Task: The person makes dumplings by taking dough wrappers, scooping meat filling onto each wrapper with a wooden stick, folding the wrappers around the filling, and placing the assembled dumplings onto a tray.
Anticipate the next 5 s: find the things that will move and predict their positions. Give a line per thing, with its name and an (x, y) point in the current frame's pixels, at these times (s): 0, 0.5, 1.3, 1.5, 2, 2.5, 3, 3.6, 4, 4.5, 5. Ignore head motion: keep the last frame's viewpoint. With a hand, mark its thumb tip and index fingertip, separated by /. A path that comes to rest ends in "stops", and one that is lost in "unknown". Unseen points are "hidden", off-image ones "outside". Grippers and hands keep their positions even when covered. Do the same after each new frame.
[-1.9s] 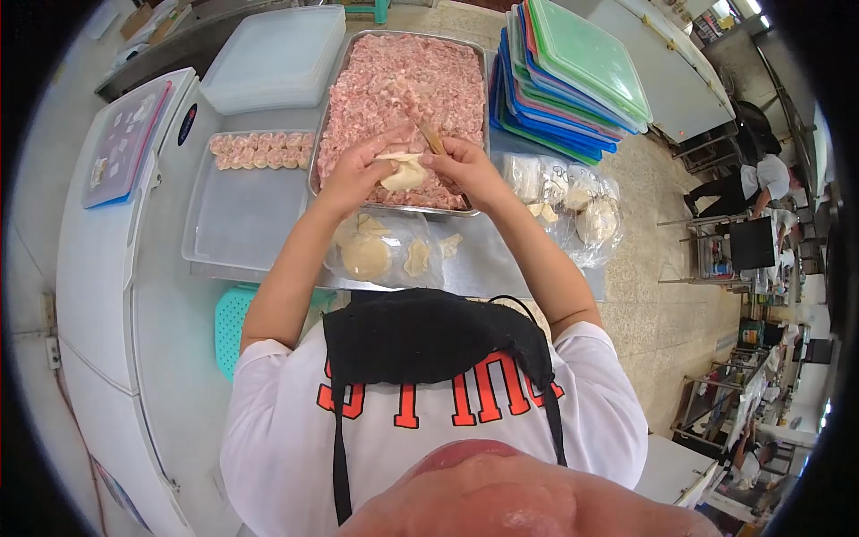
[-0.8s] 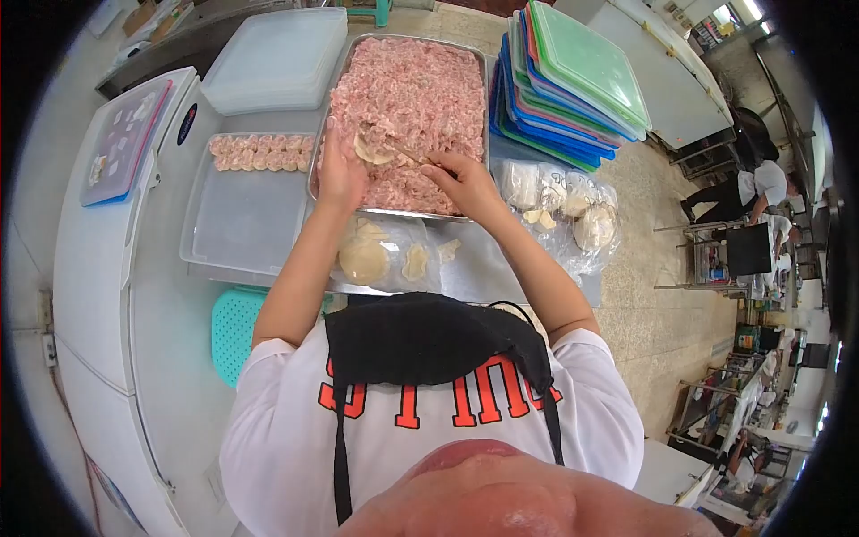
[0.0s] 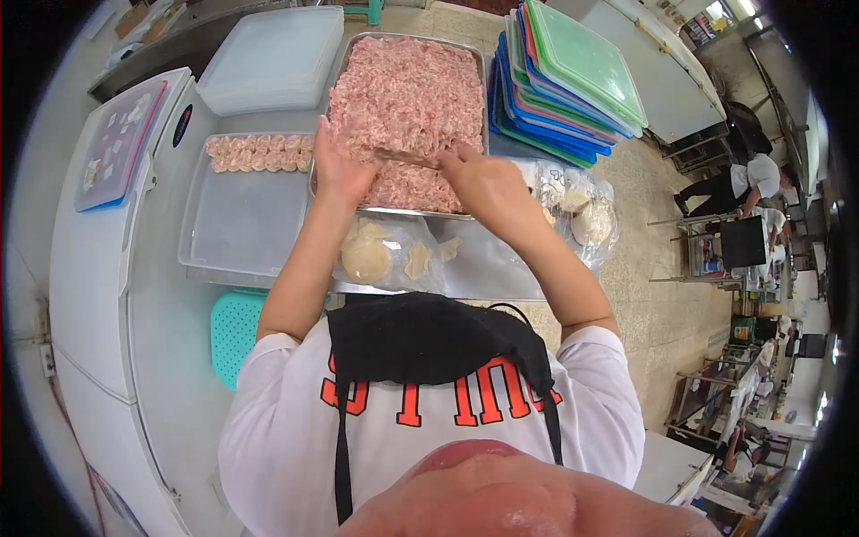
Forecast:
wooden spreading stick: (407, 158) (427, 151) (406, 178) (452, 180) (443, 167) (466, 162) (414, 159) (410, 178) (432, 158) (418, 168) (432, 152)
dumpling wrapper with filling: (357, 145) (380, 140) (379, 172) (380, 169) (389, 162) (390, 162) (386, 151) (383, 165) (372, 160) (292, 166) (201, 181)
left hand: (321, 112)/(363, 109) (395, 152)/(387, 115) (397, 177)/(388, 164) (398, 182)/(383, 156) (405, 171)/(398, 153) (410, 174)/(399, 127) (407, 167)/(398, 140) (405, 186)/(410, 153) (392, 172)/(378, 136) (315, 181)/(308, 156) (208, 179)/(196, 172)
right hand: (448, 174)/(450, 160) (460, 161)/(454, 177) (454, 191)/(454, 187) (486, 190)/(487, 185) (480, 180)/(480, 170) (491, 177)/(489, 167) (455, 183)/(456, 172) (456, 197)/(450, 181) (479, 176)/(479, 161) (459, 188)/(457, 172) (458, 178)/(459, 167)

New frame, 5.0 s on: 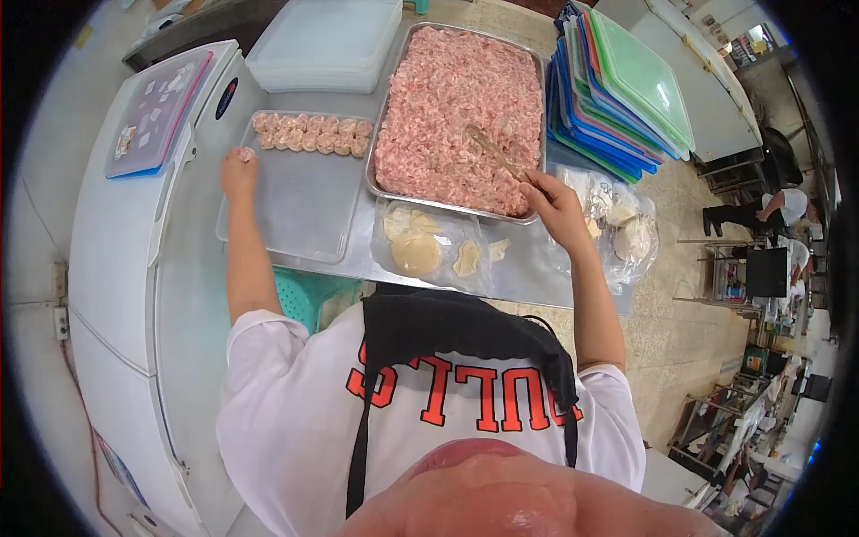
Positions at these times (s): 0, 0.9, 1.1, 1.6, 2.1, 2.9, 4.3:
wooden spreading stick: (499, 154) (480, 148) (487, 154) (540, 170) (539, 203) (529, 180) (550, 200)
dumpling wrapper with filling: (246, 156) (255, 137) stops
left hand: (254, 154)/(241, 147) (255, 139)/(237, 115) (261, 137)/(246, 112) (386, 185)/(388, 166) (462, 240)/(460, 232) (435, 234)/(431, 213) (427, 247)/(425, 236)
right hand: (524, 184)/(524, 173) (506, 180)/(507, 170) (510, 187)/(512, 177) (571, 176)/(580, 185) (556, 211)/(562, 215) (545, 188)/(550, 192) (477, 232)/(470, 218)

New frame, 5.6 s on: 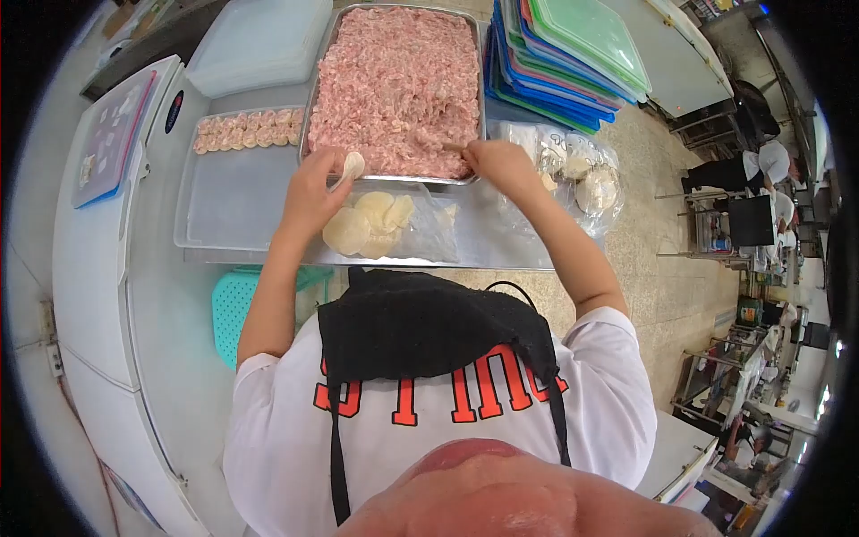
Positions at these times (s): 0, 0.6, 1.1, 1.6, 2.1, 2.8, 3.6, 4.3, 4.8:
wooden spreading stick: (448, 146) (423, 101) (449, 132) (437, 142) (451, 121) (439, 135) (417, 166) (429, 141) (439, 122)
dumpling wrapper with filling: (352, 166) (385, 98) (317, 111) (360, 126) (344, 116) (347, 130) (337, 137) (353, 130) (366, 125)
left hand: (346, 171)/(338, 161) (349, 71)/(383, 62) (273, 101)/(310, 88) (325, 102)/(360, 98) (296, 100)/(342, 92) (311, 110)/(340, 100) (304, 116)/(335, 107) (342, 89)/(359, 80) (328, 103)/(356, 92)
right hand: (470, 151)/(479, 153) (447, 124)/(442, 120) (474, 144)/(474, 139) (466, 150)/(471, 170) (490, 123)/(493, 124) (463, 138)/(472, 154) (441, 165)/(443, 188) (445, 141)/(441, 126) (476, 149)/(479, 144)

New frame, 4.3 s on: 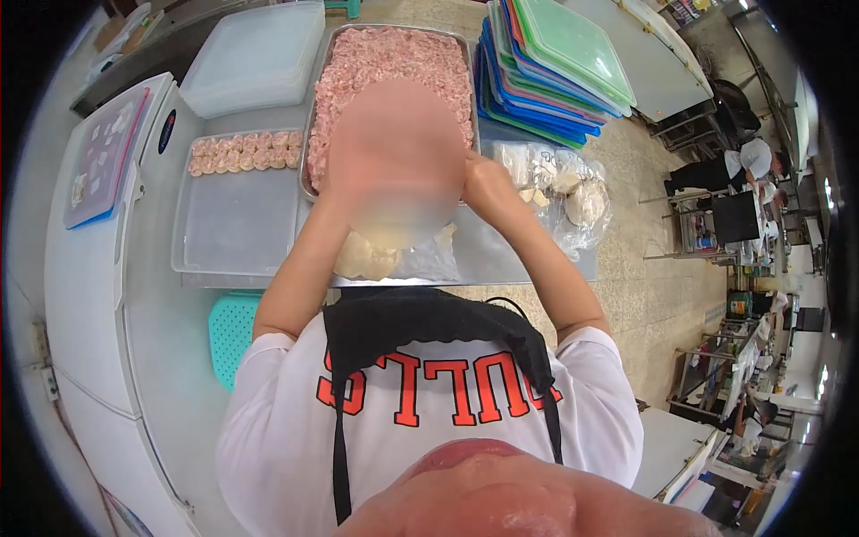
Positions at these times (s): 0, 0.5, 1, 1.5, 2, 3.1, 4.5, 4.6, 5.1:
wooden spreading stick: (431, 165) (439, 146) (417, 147) (409, 155) (441, 156) (437, 152) (426, 149) (428, 151) (438, 167)
dumpling wrapper with filling: (355, 154) (368, 150) (375, 139) (377, 143) (360, 140) (376, 151) (287, 170) stops
left hand: (345, 113)/(361, 104) (331, 127)/(357, 116) (339, 107)/(365, 108) (397, 161)/(399, 139) (375, 154)/(361, 135) (403, 163)/(392, 143) (290, 176)/(277, 149) (291, 178)/(281, 155) (348, 207)/(352, 194)
right hand: (448, 165)/(443, 150) (475, 171)/(477, 166) (466, 162)/(457, 149) (461, 174)/(453, 158) (482, 170)/(482, 167) (497, 162)/(493, 148) (468, 175)/(464, 171) (466, 179)/(462, 174) (458, 170)/(468, 173)

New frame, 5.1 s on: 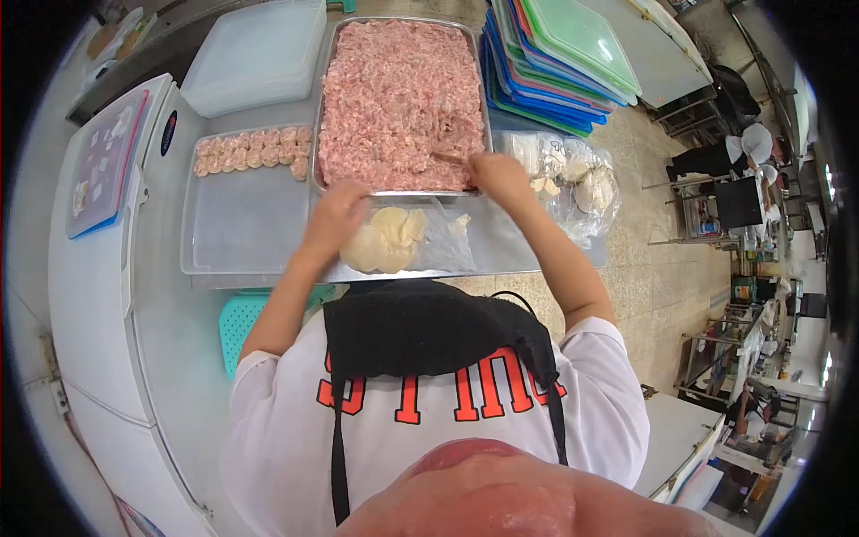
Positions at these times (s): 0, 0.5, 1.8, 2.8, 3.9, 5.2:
wooden spreading stick: (451, 158) (450, 178) (451, 149) (468, 146) (429, 155) (426, 148)
dumpling wrapper with filling: hidden (404, 231) (399, 159) (414, 145) (386, 159) (389, 153)
left hand: (364, 201)/(368, 187) (413, 218)/(413, 209) (395, 144)/(403, 133) (408, 135)/(411, 119) (381, 143)/(393, 126) (378, 139)/(388, 122)
right hand: (471, 161)/(481, 164) (469, 177)/(478, 176) (468, 154)/(468, 168) (486, 153)/(477, 168) (449, 163)/(448, 182) (444, 158)/(435, 167)

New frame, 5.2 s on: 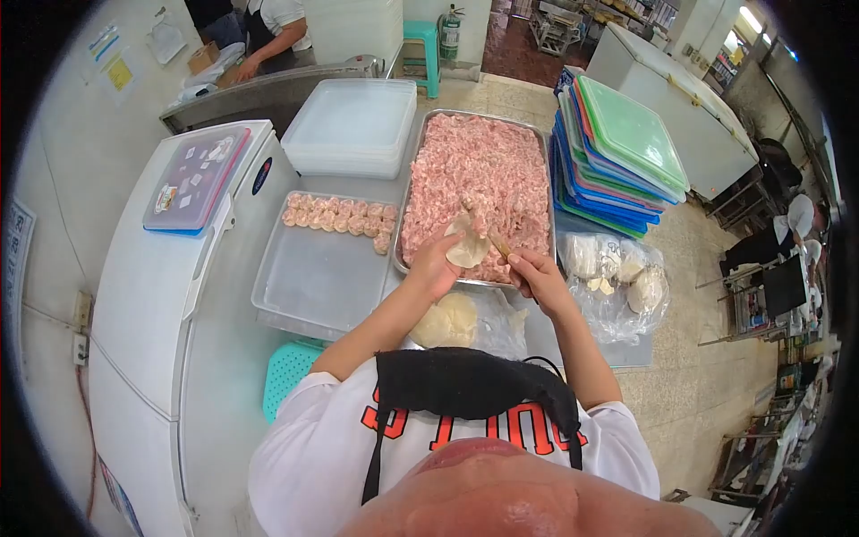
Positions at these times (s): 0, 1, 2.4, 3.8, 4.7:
wooden spreading stick: (498, 243) (507, 242) (501, 241) (483, 226) (479, 233)
dumpling wrapper with filling: (466, 243) (465, 236) (462, 239) (469, 223) (466, 229)
left hand: (458, 229)/(468, 215) (456, 221)/(469, 211) (458, 225)/(469, 213) (430, 196)/(471, 195) (429, 203)/(466, 202)

